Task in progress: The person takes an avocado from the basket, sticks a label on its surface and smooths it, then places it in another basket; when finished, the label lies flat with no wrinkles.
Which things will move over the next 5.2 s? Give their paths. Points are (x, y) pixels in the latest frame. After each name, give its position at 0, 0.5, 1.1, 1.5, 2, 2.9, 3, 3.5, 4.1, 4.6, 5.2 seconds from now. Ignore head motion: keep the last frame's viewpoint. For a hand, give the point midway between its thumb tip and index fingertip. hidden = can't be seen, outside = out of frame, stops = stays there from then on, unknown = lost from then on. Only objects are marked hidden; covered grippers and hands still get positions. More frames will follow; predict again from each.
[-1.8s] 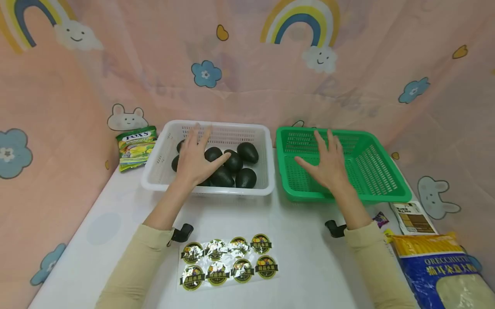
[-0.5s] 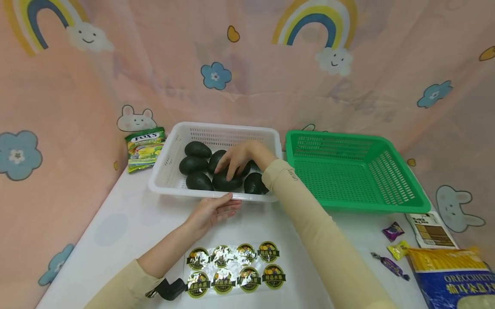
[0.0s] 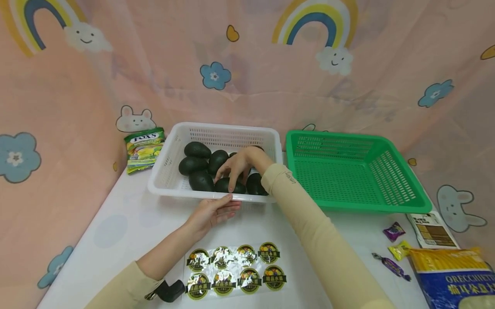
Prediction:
dark green avocado: (229, 185) (249, 165) (309, 231) (307, 239) (307, 240) (307, 240) (307, 240) (310, 240) (309, 238) (310, 242) (313, 238)
round black and gold label: (268, 252) (268, 252) (268, 252) (268, 252) (271, 250) (301, 231) (305, 236) (311, 241) (309, 239) (307, 245) (309, 240)
left hand: (236, 198) (236, 198) (241, 200) (261, 247) (260, 252) (279, 246) (290, 241) (302, 244) (297, 243) (296, 244) (312, 244)
right hand: (222, 188) (243, 167) (304, 231) (303, 240) (299, 239) (312, 231) (316, 234) (320, 240) (318, 236) (308, 233) (307, 238)

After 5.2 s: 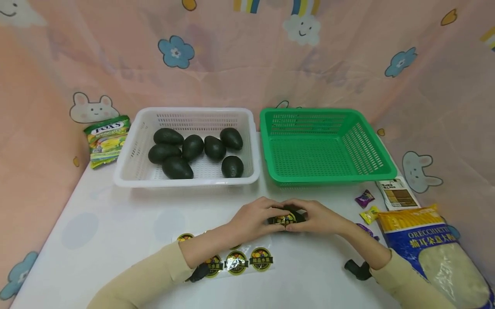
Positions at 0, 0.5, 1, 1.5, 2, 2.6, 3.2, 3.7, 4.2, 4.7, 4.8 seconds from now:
dark green avocado: (288, 217) (288, 222) (303, 164) (293, 169) stops
dark green avocado: (232, 167) (232, 167) (232, 167) (232, 167) (232, 167) (232, 167) (232, 167) (222, 171) (220, 173) (219, 172) (217, 171)
round black and gold label: (285, 219) (287, 222) (301, 161) (293, 172) (291, 164) stops
left hand: (288, 223) (290, 225) (305, 168) (296, 168) (274, 168) (223, 186) stops
right hand: (284, 217) (307, 189) (315, 186) (314, 187) (314, 186) (286, 198) (230, 157) (219, 165) (213, 170) (211, 176) (209, 174)

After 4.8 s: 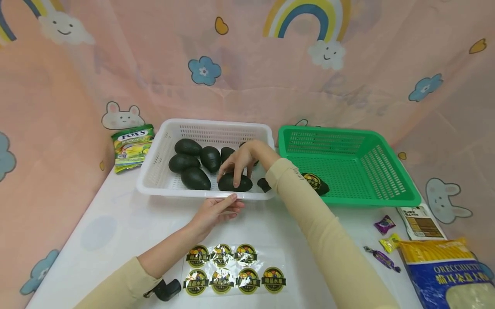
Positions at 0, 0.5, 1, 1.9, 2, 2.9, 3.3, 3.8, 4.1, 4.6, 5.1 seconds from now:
dark green avocado: (235, 183) (254, 176) (289, 233) (288, 232) (288, 232) (288, 229) (290, 229) (289, 229) (288, 228) (291, 231) (292, 232)
round black and gold label: (246, 254) (246, 254) (246, 254) (247, 256) (248, 256) (280, 237) (290, 233) stops
round black and gold label: (222, 255) (222, 255) (222, 255) (226, 253) (227, 254) (237, 260) stops
clear sheet of labels: (234, 268) (234, 268) (234, 268) (236, 268) (237, 268) (250, 273) stops
left hand: (241, 199) (241, 198) (241, 198) (242, 255) (243, 256) (267, 248) (282, 237) (280, 236) (279, 237) (283, 235) (295, 237)
right hand: (227, 185) (245, 181) (283, 235) (279, 230) (276, 234) (292, 239) (303, 236) (301, 235) (300, 228) (293, 231) (318, 210)

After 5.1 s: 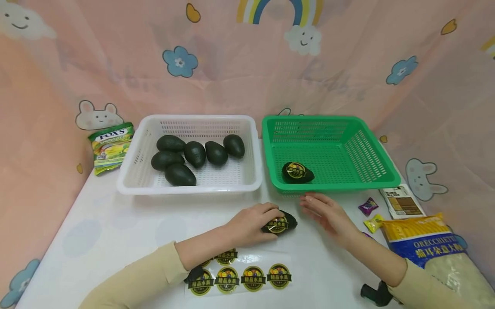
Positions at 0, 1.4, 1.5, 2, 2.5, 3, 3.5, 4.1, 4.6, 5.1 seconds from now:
dark green avocado: (279, 222) (287, 158) stops
dark green avocado: (216, 154) (216, 154) (216, 154) (216, 154) (216, 154) (216, 154) (216, 158) (219, 176) (219, 179) (229, 164)
round black and gold label: (277, 224) (291, 154) stops
left hand: (282, 228) (299, 153) (300, 154) (257, 209) (221, 194) (221, 194) (221, 193) (224, 197) stops
right hand: (304, 199) (318, 195) (319, 195) (319, 194) (283, 204) (210, 137) (209, 150) (212, 176) (215, 183) (226, 168)

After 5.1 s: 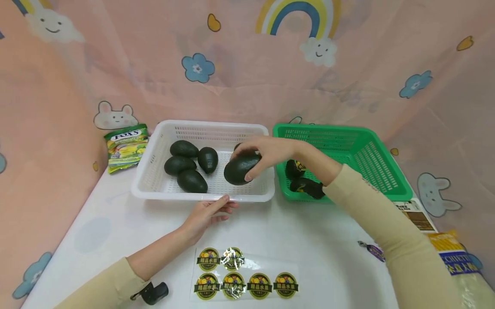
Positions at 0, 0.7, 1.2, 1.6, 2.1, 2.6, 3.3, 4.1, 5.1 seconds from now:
dark green avocado: (242, 168) (281, 233) (279, 236) (275, 234) (275, 233) (273, 232) (273, 232) (274, 230) (277, 232)
round black and gold label: (232, 259) (232, 259) (234, 257) (240, 251) (244, 248) (252, 252) (272, 237) (274, 233) (275, 233)
clear sheet of labels: (246, 273) (246, 273) (247, 269) (253, 264) (258, 259) (265, 263) (269, 267) stops
left hand: (234, 201) (238, 213) (233, 264) (237, 261) (237, 260) (251, 260) (261, 240) (261, 235) (277, 238)
right hand: (239, 172) (277, 235) (276, 237) (273, 236) (271, 231) (266, 250) (284, 234) (287, 228) (291, 216)

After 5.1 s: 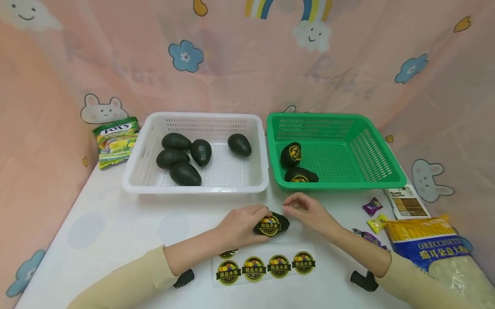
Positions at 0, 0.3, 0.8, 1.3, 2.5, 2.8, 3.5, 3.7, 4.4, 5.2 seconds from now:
dark green avocado: (271, 224) (281, 220) (323, 149) (306, 159) stops
dark green avocado: (185, 174) (185, 174) (185, 174) (185, 174) (185, 174) (185, 174) (187, 180) (192, 178) (251, 181) (271, 221)
round black and gold label: (269, 225) (277, 220) (325, 147) (312, 158) stops
left hand: (272, 229) (281, 221) (326, 152) (316, 160) (229, 196) (229, 195) (229, 197) (229, 197) (229, 195) (231, 202)
right hand: (286, 207) (319, 190) (319, 190) (319, 191) (268, 201) (213, 160) (181, 181) (186, 181) (245, 183) (266, 222)

